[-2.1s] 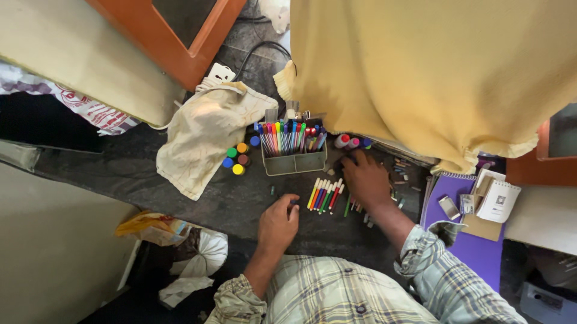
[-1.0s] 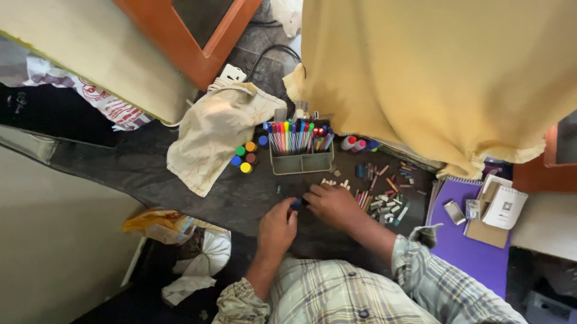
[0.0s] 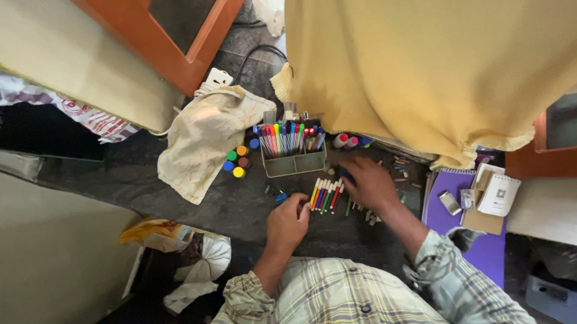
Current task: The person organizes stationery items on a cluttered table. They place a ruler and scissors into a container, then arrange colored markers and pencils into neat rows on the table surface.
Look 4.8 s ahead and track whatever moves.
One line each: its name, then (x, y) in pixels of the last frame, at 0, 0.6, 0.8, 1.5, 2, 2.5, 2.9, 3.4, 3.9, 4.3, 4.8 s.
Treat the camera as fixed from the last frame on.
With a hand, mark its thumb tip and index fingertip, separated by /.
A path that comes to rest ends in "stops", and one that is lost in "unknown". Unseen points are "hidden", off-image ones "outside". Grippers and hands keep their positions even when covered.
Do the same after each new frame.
teal pencil sharpener: (345, 174) (298, 195) (303, 199) stops
left hand: (308, 206)/(305, 199) (291, 215)/(288, 204) (297, 213)/(296, 204) (328, 224)/(328, 214) (344, 244)/(343, 234) (345, 239)/(345, 227) (331, 225)/(333, 216) (301, 204)/(302, 195) (309, 196)/(310, 187) (320, 198)/(320, 193) (315, 208)/(316, 202)
right hand: (343, 180)/(340, 162) (299, 204)/(299, 184) (309, 207)/(311, 190) (345, 223)/(345, 207) (364, 243)/(361, 227) (368, 241)/(365, 227) (355, 227)/(353, 214) (337, 214)/(336, 201) (352, 191)/(351, 183) (355, 207)/(355, 201) (342, 184)/(343, 171)

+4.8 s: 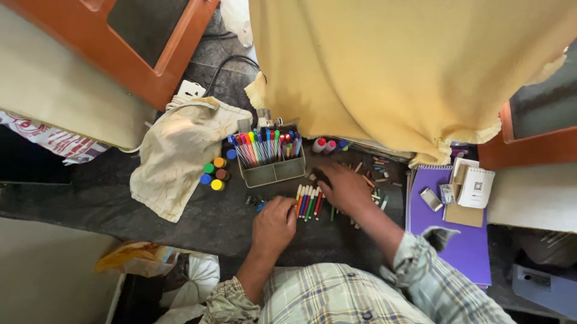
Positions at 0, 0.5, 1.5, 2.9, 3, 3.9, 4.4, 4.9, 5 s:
beige cardboard box tray: (431, 199) (431, 199) (429, 199) (419, 195) (417, 197) hidden hidden (319, 222) (315, 226)
white and blue box sleeve: (447, 193) (447, 193) hidden hidden hidden hidden hidden (339, 226) (333, 227)
left hand: (295, 209)/(294, 203) (297, 208)/(296, 203) (310, 213)/(311, 208) (311, 210)/(311, 205) (312, 210)/(312, 205) (313, 209)/(315, 203) (330, 224)/(330, 199) (319, 222)/(323, 213) (313, 223)/(313, 209)
right hand: (319, 183)/(320, 170) (346, 200)/(345, 191) (422, 205)/(435, 185) (417, 196)/(424, 189) (415, 194)/(422, 190) (415, 199)/(416, 193) (362, 215)/(362, 205) (330, 236)/(325, 217) (332, 238)/(324, 221)

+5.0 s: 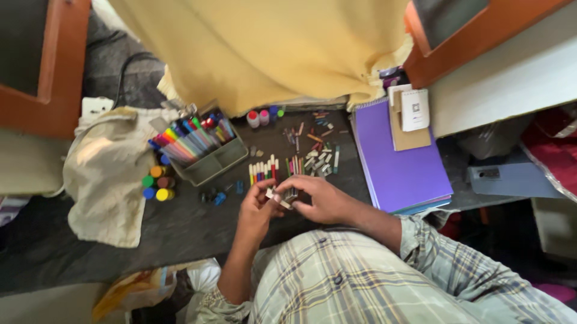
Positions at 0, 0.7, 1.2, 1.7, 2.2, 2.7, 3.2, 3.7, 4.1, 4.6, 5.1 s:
beige cardboard box tray: (278, 199) (260, 208) (251, 205) stops
white and blue box sleeve: (290, 193) (294, 199) (292, 202) (292, 199) (288, 196) (283, 183) (277, 180) (271, 180) (271, 181) (274, 181) (275, 184)
left hand: (277, 197)/(274, 183) (257, 214)/(247, 198) (280, 201)/(278, 197) (283, 203)/(283, 197) (272, 194)/(275, 192) (273, 182)/(272, 173) (276, 180)/(275, 172) (278, 180)/(267, 170) (279, 180)/(267, 168) (282, 181)/(274, 172) (284, 187)/(276, 176)
right hand: (293, 204)/(280, 191) (291, 206)/(288, 200) (293, 205)/(283, 189) (288, 209)/(279, 190) (290, 204)/(281, 190) (283, 192)/(279, 184) (290, 186)/(284, 178) (310, 127)/(309, 111) (306, 126)/(306, 107) (329, 146)/(325, 139) (320, 147)/(318, 140)

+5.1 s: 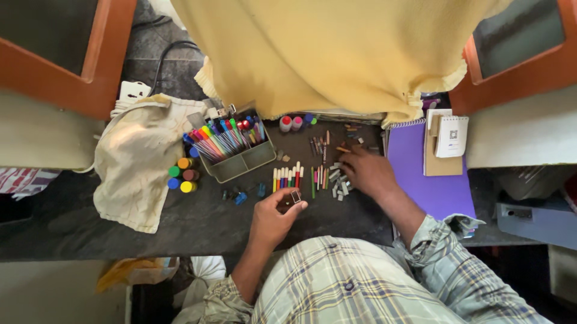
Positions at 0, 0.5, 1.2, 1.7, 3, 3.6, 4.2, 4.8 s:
white and blue box sleeve: (293, 198) (321, 206) (333, 211) (370, 209) (410, 194) stops
left hand: (303, 205)/(296, 192) (323, 216)/(319, 201) (329, 221)/(325, 203) (371, 221)/(364, 206) (347, 235)/(340, 226) (319, 238)/(314, 228) (320, 235)/(315, 226) (320, 232)/(316, 222)
right hand: (343, 167)/(342, 159) (338, 223)/(332, 197) (342, 221)/(340, 204) (386, 222)/(382, 206) (344, 212)/(338, 193) (325, 222)/(316, 207) (338, 209)/(337, 198) (330, 208)/(328, 203)

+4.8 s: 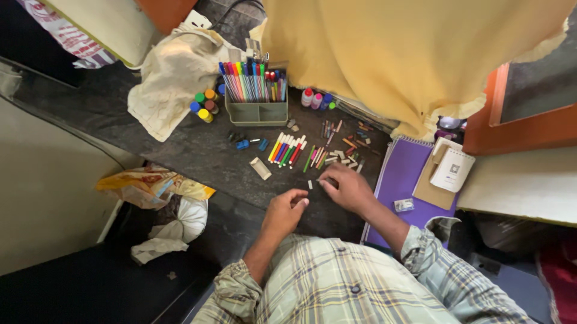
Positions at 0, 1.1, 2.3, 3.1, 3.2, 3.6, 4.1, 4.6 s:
silver staple strip: (310, 184) (310, 184) (305, 185) hidden hidden hidden hidden (298, 179)
grey staple strip: hidden hidden hidden hidden hidden hidden (324, 185) (316, 201)
left hand: (306, 202)/(305, 193) (302, 198)/(299, 192) (302, 198)/(301, 188) (315, 192)/(314, 183) (315, 192)/(314, 183) (316, 189)/(315, 180) (319, 189)/(319, 184) (310, 198)/(308, 197)
right hand: (323, 184)/(323, 180) (316, 196)/(314, 184) (307, 193)/(309, 183) (338, 157)/(339, 149) (336, 156)/(337, 150) (336, 163)/(340, 160) (330, 187)/(332, 187) (324, 201)/(325, 199)

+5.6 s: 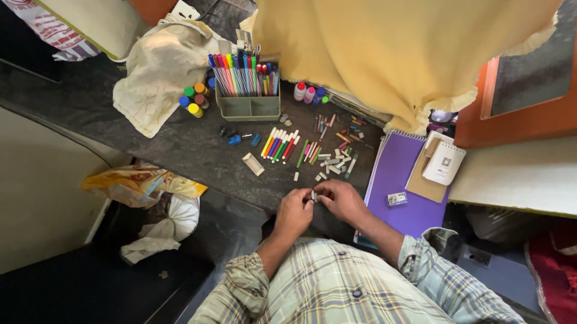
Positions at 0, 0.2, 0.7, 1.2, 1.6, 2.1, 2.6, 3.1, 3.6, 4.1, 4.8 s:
grey staple strip: (314, 195) (313, 194) (314, 194) (313, 191) (308, 185) (308, 184) (300, 183) (299, 183) hidden hidden hidden
left hand: (311, 201)/(311, 191) (311, 201)/(311, 190) (311, 203)/(311, 190) (304, 196)/(304, 188) (300, 185)/(299, 175) (299, 186)/(302, 178) (293, 186)/(297, 179) (292, 187)/(293, 176) (309, 187)/(308, 182) (313, 187)/(313, 183) (320, 183)/(321, 178)
right hand: (320, 199)/(317, 189) (320, 200)/(317, 188) (319, 202)/(315, 190) (314, 197)/(315, 186) (308, 192)/(310, 179) (310, 192)/(311, 180) (302, 191)/(303, 179) (305, 191)/(306, 177) (333, 183)/(334, 176) (330, 165)/(332, 156) (340, 173)/(340, 165)

